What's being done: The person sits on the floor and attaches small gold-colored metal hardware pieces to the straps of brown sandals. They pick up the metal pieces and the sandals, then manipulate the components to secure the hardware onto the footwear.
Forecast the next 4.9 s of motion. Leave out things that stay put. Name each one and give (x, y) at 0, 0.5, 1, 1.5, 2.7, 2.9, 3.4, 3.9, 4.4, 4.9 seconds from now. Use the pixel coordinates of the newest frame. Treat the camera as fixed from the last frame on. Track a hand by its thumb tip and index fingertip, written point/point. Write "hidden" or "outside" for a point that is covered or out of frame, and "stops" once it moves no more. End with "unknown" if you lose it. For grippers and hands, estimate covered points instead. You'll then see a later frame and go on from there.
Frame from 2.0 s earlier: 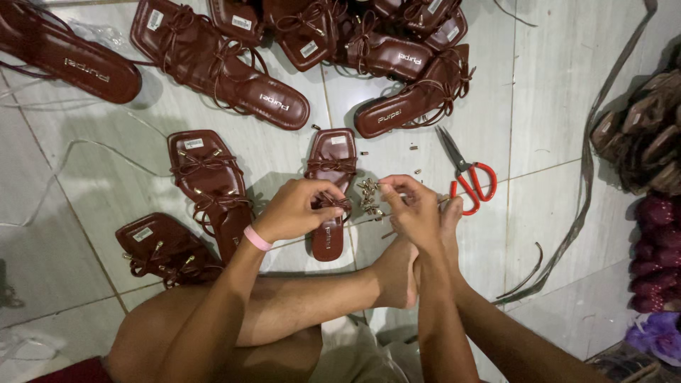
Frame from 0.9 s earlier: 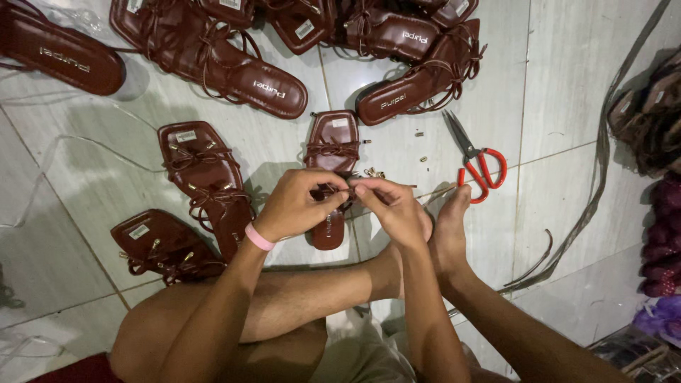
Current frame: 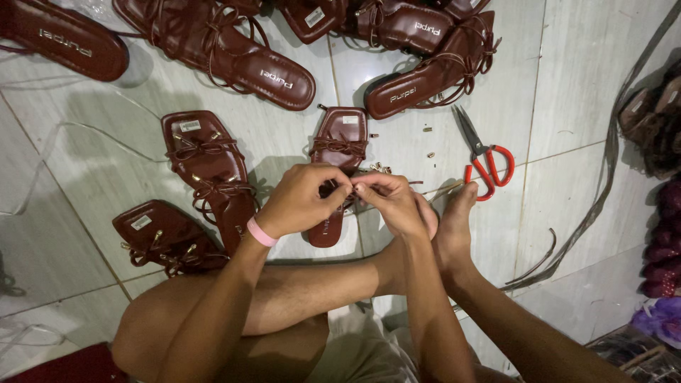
brown strappy sandal: (336, 173) (334, 173) (334, 173) (335, 174) (334, 174) (333, 173) (337, 180) (339, 184) stops
small gold metal cord end: (354, 187) (354, 187) (354, 188) (355, 191) (354, 192) (353, 192) (356, 201) (358, 204) (357, 207) (360, 187)
left hand: (349, 190)/(349, 187) (348, 186)/(346, 185) (349, 190)/(347, 188) (348, 194)/(347, 190) (348, 192)/(347, 188) (348, 194)/(346, 188) (351, 202)/(348, 195) (348, 205)/(348, 199) (350, 208)/(348, 204) (348, 207)/(346, 164)
right hand: (358, 188)/(352, 181) (360, 189)/(355, 183) (362, 189)/(356, 185) (363, 190)/(357, 187) (362, 192)/(357, 189) (362, 193)/(358, 190) (365, 197)/(361, 198) (366, 203)/(360, 202) (364, 206)/(363, 207) (378, 190)/(371, 187)

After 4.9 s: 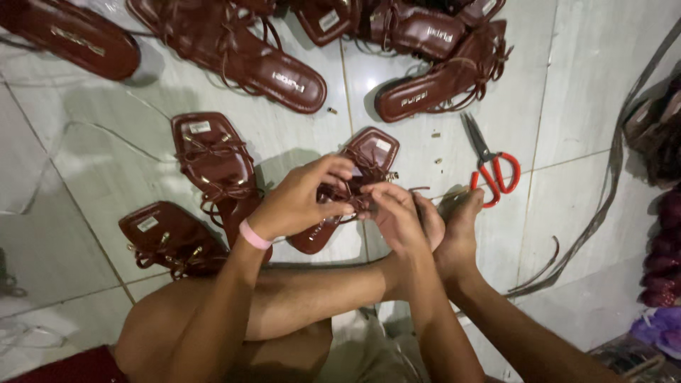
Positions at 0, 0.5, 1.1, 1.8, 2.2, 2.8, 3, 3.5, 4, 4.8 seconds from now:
brown strappy sandal: (345, 189) (342, 188) (341, 185) (340, 189) (341, 192) (350, 197) (355, 198) stops
small gold metal cord end: (362, 190) (346, 185) (347, 191) (347, 202) (350, 208) (355, 212) (357, 213) stops
left hand: (352, 212)/(351, 168) (344, 186)/(343, 176) (342, 187)/(345, 184) (344, 199)/(349, 194) (345, 206)/(348, 200) (349, 212)/(354, 206) (351, 215)/(354, 207) stops
right hand: (380, 193)/(373, 191) (350, 190)/(350, 181) (349, 197)/(349, 192) (350, 209)/(350, 204) (353, 214)/(351, 210) (360, 218)/(358, 213) (362, 219)/(359, 214) (363, 223)/(364, 220) stops

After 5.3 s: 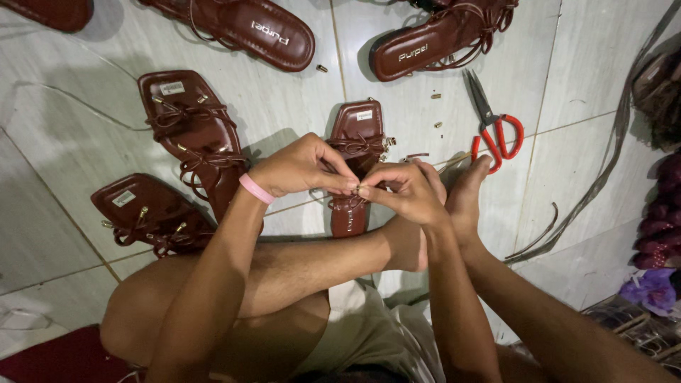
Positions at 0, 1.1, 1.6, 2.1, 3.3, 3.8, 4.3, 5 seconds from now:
brown strappy sandal: (354, 167) (360, 166) (364, 158) (364, 157) (353, 158) (361, 157) (354, 162) (366, 161)
small gold metal cord end: (321, 68) (321, 68) (321, 68) (321, 68) (321, 68) (321, 68) (321, 68) (380, 180)
left hand: (353, 186)/(355, 182) (353, 191)/(356, 177) (359, 185)/(358, 188) (359, 185)/(355, 179) (354, 196)/(349, 185) (367, 184)/(365, 177) (367, 174)/(366, 165) (370, 176)/(371, 166)
right hand: (363, 194)/(361, 192) (361, 183)/(364, 177) (369, 186)/(370, 178) (365, 185)/(366, 176) (354, 199)/(351, 192) (377, 175)/(376, 167) (322, 68)/(326, 52) (386, 182)/(391, 174)

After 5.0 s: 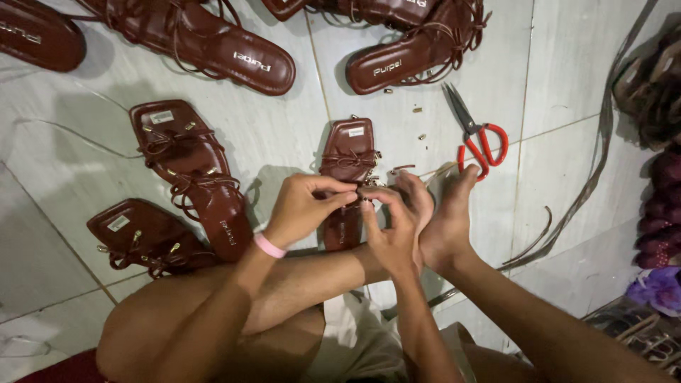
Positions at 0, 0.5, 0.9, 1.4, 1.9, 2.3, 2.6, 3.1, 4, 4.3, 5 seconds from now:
small gold metal cord end: (364, 199) (367, 208) (366, 208) (365, 213) (362, 214) (358, 199) (354, 198) (354, 195) (370, 205) (376, 200) (373, 201)
left hand: (351, 198)/(352, 187) (352, 208)/(358, 204) (354, 210)/(359, 199) (355, 220)/(358, 211) (357, 220)/(357, 212) (352, 198)/(356, 199) (351, 199)/(352, 197) (349, 194)/(359, 189) (367, 210)/(367, 201) (367, 211)/(373, 199) (361, 216)/(370, 197)
right hand: (366, 202)/(370, 195) (367, 209)/(371, 202) (367, 211)/(371, 205) (365, 213)/(368, 208) (362, 215)/(365, 208) (355, 208)/(359, 199) (357, 205)/(369, 189) (361, 207)/(360, 199) (377, 204)/(379, 201) (376, 209)/(380, 203) (377, 212)/(376, 205)

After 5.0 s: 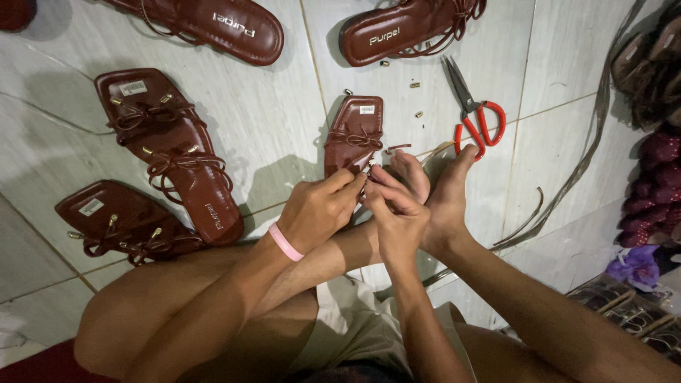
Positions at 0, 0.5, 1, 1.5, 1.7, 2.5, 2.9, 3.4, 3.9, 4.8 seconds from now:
left hand: (353, 194)/(363, 175) (353, 192)/(362, 178) (350, 193)/(358, 179) (347, 196)/(356, 181) (346, 196)/(359, 180) (345, 196)/(355, 182) (345, 195)/(354, 179) (346, 196)/(355, 181) (349, 193)/(358, 180) (337, 189)/(358, 175)

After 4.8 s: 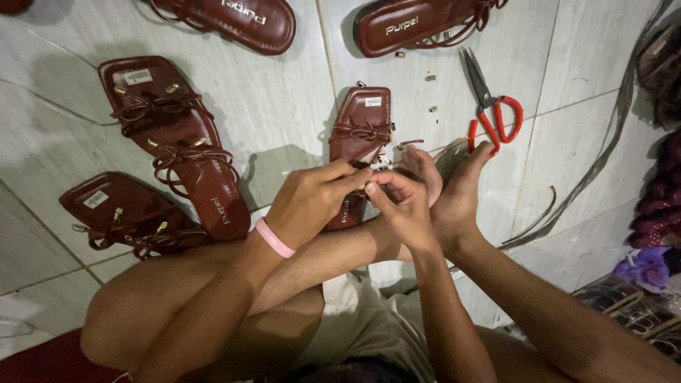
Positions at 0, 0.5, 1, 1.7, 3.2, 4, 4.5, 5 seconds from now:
left hand: (347, 185)/(369, 171) (355, 183)/(356, 177) (354, 180)/(356, 172) (352, 178)/(356, 172) (346, 185)/(364, 179) (349, 172)/(354, 168) (355, 179)/(362, 177) (354, 172)/(354, 167)
right hand: (369, 187)/(365, 183) (369, 188)/(366, 184) (364, 185)/(366, 179) (363, 183)/(369, 178) (370, 187)/(369, 179) (370, 179)/(368, 175) (372, 181)/(370, 175) (358, 186)/(368, 169)

